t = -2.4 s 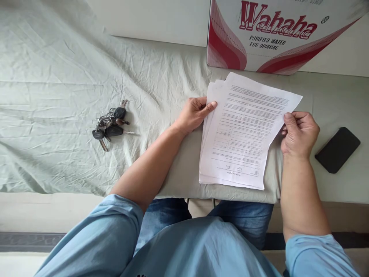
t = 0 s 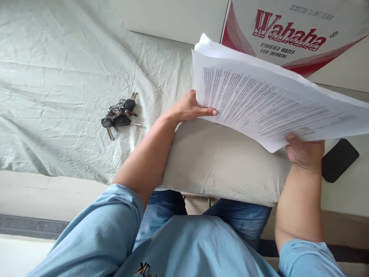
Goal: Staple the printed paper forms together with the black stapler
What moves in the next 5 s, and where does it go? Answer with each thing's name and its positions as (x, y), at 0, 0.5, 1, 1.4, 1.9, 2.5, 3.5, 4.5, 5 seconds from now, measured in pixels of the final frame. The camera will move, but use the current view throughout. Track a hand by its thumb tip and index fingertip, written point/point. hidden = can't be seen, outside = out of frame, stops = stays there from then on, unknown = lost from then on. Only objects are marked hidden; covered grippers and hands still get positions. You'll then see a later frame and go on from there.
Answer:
stack of printed paper forms: (271, 99) (273, 93) (255, 137) (242, 167) (241, 160) (246, 158) (242, 156) (250, 148) (249, 145)
black stapler: (230, 97) (230, 97) (230, 97) (230, 97) (230, 97) (230, 97) (232, 97) (234, 87) (234, 87)
left hand: (217, 118)/(214, 100) (219, 111)/(215, 102) unknown
right hand: (279, 137)/(303, 112) (273, 135)/(295, 110) (356, 129)/(296, 123) (259, 135)/(256, 130) (256, 128)/(258, 130) (260, 127)/(263, 128) (263, 125)/(263, 127) (276, 123)/(277, 123) (279, 123)/(284, 119)

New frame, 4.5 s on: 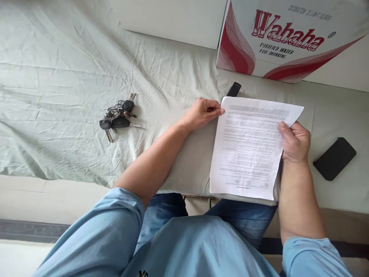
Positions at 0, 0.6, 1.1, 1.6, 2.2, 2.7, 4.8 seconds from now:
stack of printed paper forms: (251, 148) (249, 145) (246, 142) (244, 139) (241, 85) (276, 89) (255, 155)
left hand: (228, 112)/(218, 116) (229, 104)/(209, 114) (227, 100)/(218, 114) (224, 99)/(220, 105) (200, 75)/(208, 78) (219, 109)/(213, 102) (222, 136)/(203, 131)
right hand: (276, 122)/(277, 123) (279, 123)/(283, 119) (281, 121)/(286, 123) (280, 123)/(283, 119) (265, 130)/(271, 122) (298, 131)/(308, 115) outside/(310, 120)

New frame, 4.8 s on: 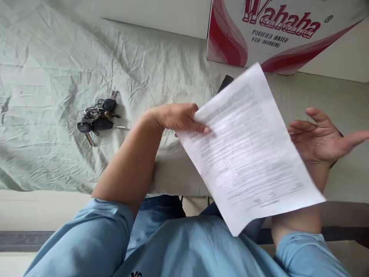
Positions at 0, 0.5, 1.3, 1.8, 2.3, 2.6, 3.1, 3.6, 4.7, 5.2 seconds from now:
stack of printed paper forms: (249, 152) (238, 165) (233, 157) (235, 157) (234, 157) (234, 157) (235, 157) (235, 156) (239, 167) (242, 132)
black stapler: (226, 83) (226, 83) (226, 83) (223, 90) (222, 90) (221, 90) (221, 91) (221, 91) (220, 94) (217, 98)
left hand: (214, 134)/(194, 129) (212, 132)/(209, 131) (202, 108)/(209, 108) (208, 103)/(218, 99) (212, 106)/(220, 102) (214, 107)/(220, 103) (212, 108)/(225, 104) (209, 107)/(225, 103) (208, 111)/(224, 102) (210, 95)/(209, 110)
right hand: (368, 131)/(305, 113) (256, 125)/(256, 123) (253, 123)/(258, 126) (255, 121)/(259, 122) (255, 122)/(259, 123) (255, 122)/(259, 122) (255, 121)/(259, 122) (257, 121)/(259, 122) (259, 128)/(259, 126) (278, 116)/(280, 111)

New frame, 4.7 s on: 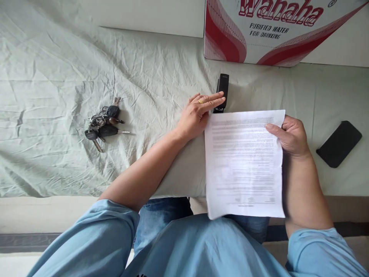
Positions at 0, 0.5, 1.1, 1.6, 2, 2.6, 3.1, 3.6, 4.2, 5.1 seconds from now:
stack of printed paper forms: (245, 165) (246, 129) (250, 115) (245, 145) (255, 152) (232, 176) (244, 136) (242, 138) (247, 135) (242, 135)
black stapler: (221, 92) (219, 96) (228, 78) stops
left hand: (210, 110)/(226, 100) (212, 95)/(211, 109) (222, 118)/(202, 122) (219, 132)/(210, 131) (219, 126)/(215, 124) (226, 137)/(220, 135) (212, 106)/(215, 113) (205, 93)/(206, 109) (200, 84)/(201, 107) (214, 102)/(213, 114)
right hand: (263, 124)/(264, 122) (284, 111)/(285, 106) (321, 101)/(299, 105) (281, 138)/(285, 135) (285, 179)/(288, 178) (245, 162)/(250, 144) (262, 114)/(265, 110) (265, 113)/(272, 110) (280, 110)/(283, 106) (270, 109)/(272, 108)

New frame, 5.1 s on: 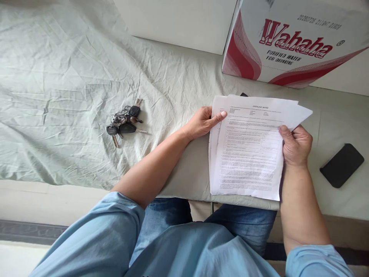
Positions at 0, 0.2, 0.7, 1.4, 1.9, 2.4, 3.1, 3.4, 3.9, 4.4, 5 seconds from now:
stack of printed paper forms: (251, 146) (250, 146) (248, 148) (249, 79) (277, 107) (277, 105) (237, 177) (244, 165) (242, 164) (250, 137) (266, 105)
left hand: (231, 115)/(225, 124) (229, 109)/(222, 125) (232, 115)/(223, 128) (192, 78)/(208, 82) (213, 118)/(206, 109) (215, 109)/(209, 106) (221, 147)/(214, 146) (214, 132)/(214, 131) (223, 129)/(217, 125) (243, 121)/(217, 126) (237, 114)/(227, 120)
right hand: (279, 126)/(279, 124) (278, 125)/(279, 125) (279, 126)/(281, 131) (270, 135)/(271, 124) (279, 143)/(297, 125) (269, 147)/(274, 133) (255, 147)/(253, 139) (263, 132)/(263, 135) (265, 132)/(265, 134) (284, 123)/(280, 121) (283, 124)/(279, 123)

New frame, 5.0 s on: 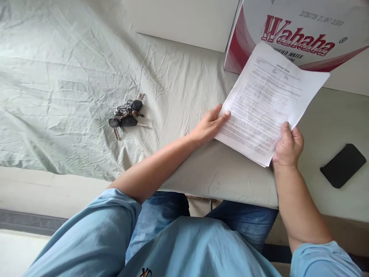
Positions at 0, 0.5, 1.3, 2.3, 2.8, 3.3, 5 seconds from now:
stack of printed paper forms: (266, 102) (289, 78) (295, 81) (245, 150) (249, 157) (250, 157) (248, 168)
left hand: (237, 109)/(227, 117) (239, 118)/(229, 120) (237, 126)/(226, 125) (234, 114)/(218, 122) (235, 117)/(216, 121) (234, 119)/(215, 122) (216, 123)/(217, 129)
right hand: (283, 121)/(279, 121) (288, 123)/(290, 115) (271, 138)/(291, 110) (269, 130)/(266, 129) (280, 125)/(279, 127) (283, 124)/(282, 127) unknown

